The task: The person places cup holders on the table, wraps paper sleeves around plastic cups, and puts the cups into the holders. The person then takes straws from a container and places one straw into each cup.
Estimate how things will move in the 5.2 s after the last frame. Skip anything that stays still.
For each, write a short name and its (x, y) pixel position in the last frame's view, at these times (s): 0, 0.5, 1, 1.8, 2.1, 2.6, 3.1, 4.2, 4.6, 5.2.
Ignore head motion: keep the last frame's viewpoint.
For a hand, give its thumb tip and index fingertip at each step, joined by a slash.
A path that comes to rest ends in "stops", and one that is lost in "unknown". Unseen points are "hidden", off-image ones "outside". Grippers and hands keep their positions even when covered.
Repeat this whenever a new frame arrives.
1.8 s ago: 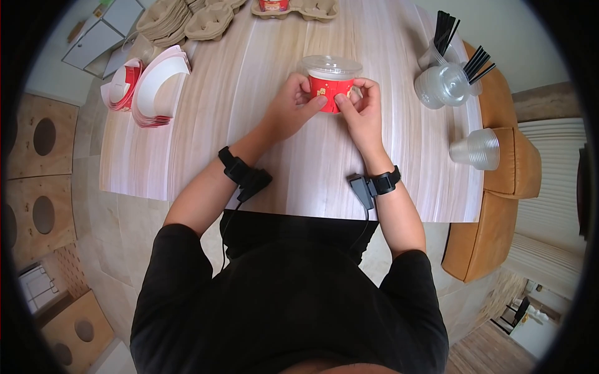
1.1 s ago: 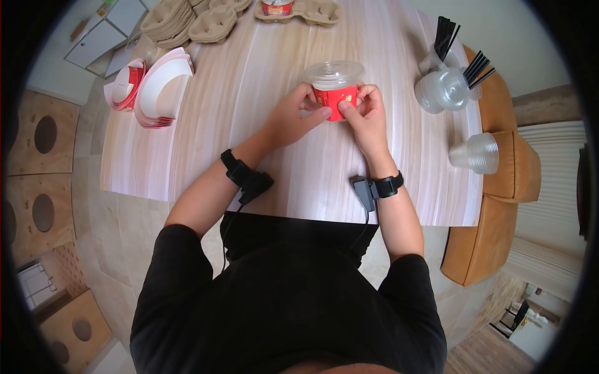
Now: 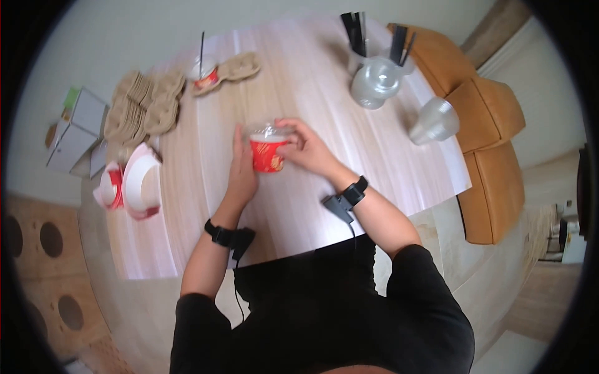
lidded plastic cup with red sleeve: (269, 150) (265, 157) (262, 149) (277, 155) (274, 159) (259, 146) (249, 76) (242, 62) stops
black straw: hidden hidden hidden (295, 109) (271, 130) (256, 113) (255, 44) (243, 39) stops
cardboard two-cup holder: (162, 113) (162, 113) (162, 113) (162, 113) (162, 113) (162, 113) (162, 113) (162, 113) (160, 111) (160, 97)
left hand: (250, 145)/(240, 122) (266, 159)/(245, 127) (259, 152)/(239, 127) (277, 180)/(269, 139) (269, 177)/(271, 141) (249, 155)/(250, 132) (217, 135)/(222, 126) (222, 135)/(228, 132) (174, 111)/(171, 113) (166, 104)/(162, 106)
right hand: (280, 151)/(276, 125) (282, 159)/(271, 135) (345, 51)/(351, 32) (305, 86)/(307, 53) (270, 129)/(264, 120) (258, 164)/(254, 127) (240, 84)/(251, 56) (290, 123)/(283, 114) (306, 134)/(295, 135) (303, 135)/(293, 137)

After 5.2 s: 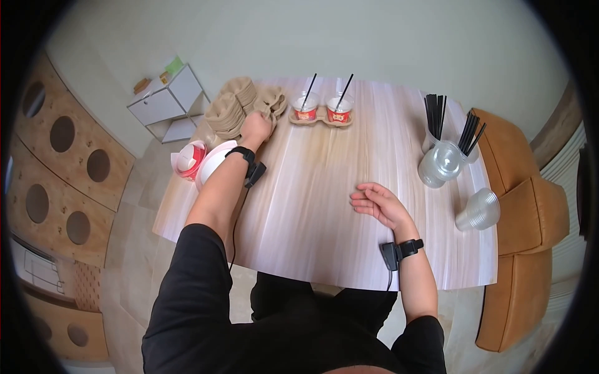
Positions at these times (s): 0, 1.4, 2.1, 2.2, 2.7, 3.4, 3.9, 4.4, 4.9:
cardboard two-cup holder: (263, 110) (360, 184) (387, 125) stops
clear plastic cup: hidden hidden hidden hidden (481, 206) (483, 207) (355, 201) (325, 188) (326, 189)
left hand: (267, 119)/(263, 119) (310, 164)/(312, 165) (294, 154)/(294, 163) (296, 155)/(295, 164) (294, 156)/(293, 164) (301, 158)/(307, 161) (316, 180)/(341, 179) (320, 175)/(337, 182) (320, 176)/(338, 183)
right hand: (368, 190)/(359, 189) (354, 204)/(357, 193) (381, 133)/(378, 130) (383, 132)/(379, 130) (389, 155)/(392, 141) (485, 221)/(486, 220) (366, 213)/(365, 211) (436, 170)/(440, 160) (445, 172)/(447, 170)

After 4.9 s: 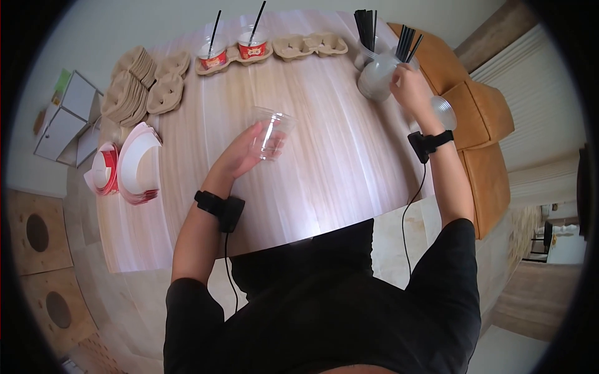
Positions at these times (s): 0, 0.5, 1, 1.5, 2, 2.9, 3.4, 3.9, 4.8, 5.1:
clear plastic cup: (271, 135) (270, 124) (277, 127) (281, 132) (280, 134) (297, 137) (295, 142) (297, 142) (306, 133) (307, 135)
clear plastic lid: (385, 68) (317, 99) (291, 122) (282, 129) (280, 128) (291, 120) (285, 126) (286, 124) (296, 126) (293, 133)
red and white paper sleeve: (100, 169) (100, 169) (100, 169) (100, 169) (100, 169) (100, 169) (101, 172) (98, 169) (289, 103) (292, 109)
left hand: (257, 122)/(279, 123) (271, 136)/(268, 109) (272, 132)/(268, 114) (261, 122)/(272, 115) (253, 115)/(255, 104) (179, 135)/(180, 137) (128, 182)/(118, 190) (112, 179)/(111, 183) (274, 142)/(265, 142) (283, 152)/(282, 150)
right hand: (395, 84)/(397, 82) (342, 100)/(342, 96) (306, 124)/(306, 125) (301, 130)/(297, 120) (291, 153)/(282, 121) (314, 113)/(287, 127) (307, 118)/(285, 131) (308, 122)/(288, 130) (326, 135)/(296, 116) (323, 130)/(297, 113)

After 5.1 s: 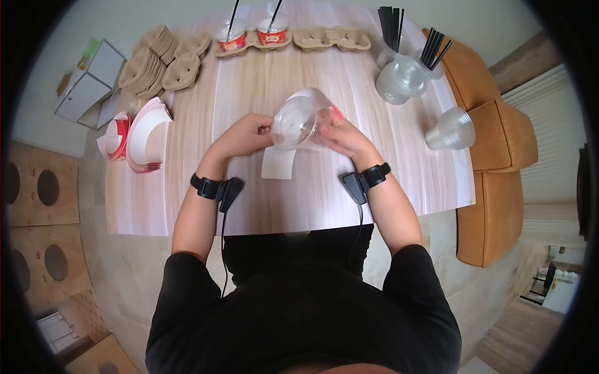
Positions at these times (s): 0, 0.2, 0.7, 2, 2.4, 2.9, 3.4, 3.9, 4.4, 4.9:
clear plastic cup: (305, 126) (311, 112) (291, 115) (296, 109) (297, 111) (296, 112) (296, 111) (301, 107) stops
clear plastic lid: (295, 122) (302, 102) (288, 98) (294, 90) (293, 92) (292, 93) (291, 93) (298, 89) stops
red and white paper sleeve: (298, 98) (294, 105) (287, 114) (295, 115) (298, 116) (297, 116) (297, 115) stops
left hand: (282, 141)/(282, 139) (277, 130)/(288, 119) (288, 121)/(273, 88) (294, 128)/(266, 88) (287, 117)/(268, 87) (288, 116)/(269, 91) (290, 117)/(264, 90) (289, 119)/(281, 113) stops
right hand: (323, 123)/(302, 103) (328, 108)/(307, 102) (314, 103)/(303, 99) (299, 119)/(312, 99) (300, 118)/(313, 100) (300, 118)/(311, 101) (300, 119)/(312, 101) (296, 120)/(319, 99) (294, 122)/(315, 100) (298, 118)/(317, 100)

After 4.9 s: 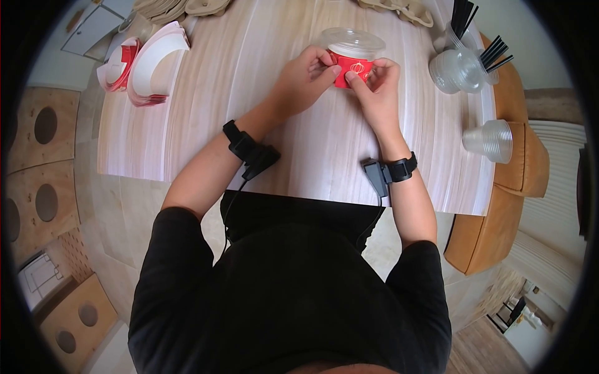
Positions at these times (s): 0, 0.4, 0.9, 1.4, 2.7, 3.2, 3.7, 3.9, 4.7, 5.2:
clear plastic cup: (351, 61) (351, 60) (346, 63) (343, 72) outside outside stops
clear plastic lid: (352, 40) (353, 38) (351, 38) (354, 52) outside outside stops
red and white paper sleeve: (350, 70) (350, 70) (343, 70) (339, 78) outside outside stops
black straw: hidden hidden hidden hidden hidden hidden hidden (463, 6) outside outside
left hand: (335, 72)/(331, 65) (333, 68)/(328, 64) (327, 65)/(320, 53) (325, 62)/(325, 57) (298, 46)/(304, 57) (300, 49)/(306, 59) (296, 44)/(302, 55) (297, 41)/(303, 50) (288, 38)/(294, 45) (290, 38)/(295, 43)
right hand: (347, 74)/(372, 61) (355, 74)/(375, 61) (365, 74)/(373, 55) (358, 77)/(366, 52) outside outside (454, 12)/(462, 15) (453, 9)/(459, 12) outside outside

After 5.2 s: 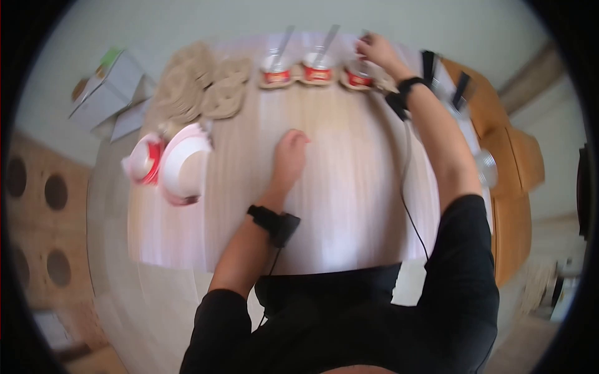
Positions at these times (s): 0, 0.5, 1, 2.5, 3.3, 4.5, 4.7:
clear plastic cup: hidden hidden (487, 173) (296, 144) (296, 142) (302, 143) (311, 143)
clear plastic lid: hidden (448, 123) (448, 123) (446, 120) (442, 115) (435, 121) (390, 131)
left hand: (301, 138)/(305, 141) (297, 132)/(301, 136) (282, 135)/(291, 134) (272, 130)/(310, 129) (274, 130)/(310, 130) (279, 131)/(307, 127) (307, 146)/(307, 124)
right hand: (355, 42)/(359, 42) (478, 145)/(478, 138) (491, 187)/(490, 184) (441, 137)/(444, 134) (432, 121)/(455, 110) (464, 127)/(435, 103) (426, 128)/(390, 115)

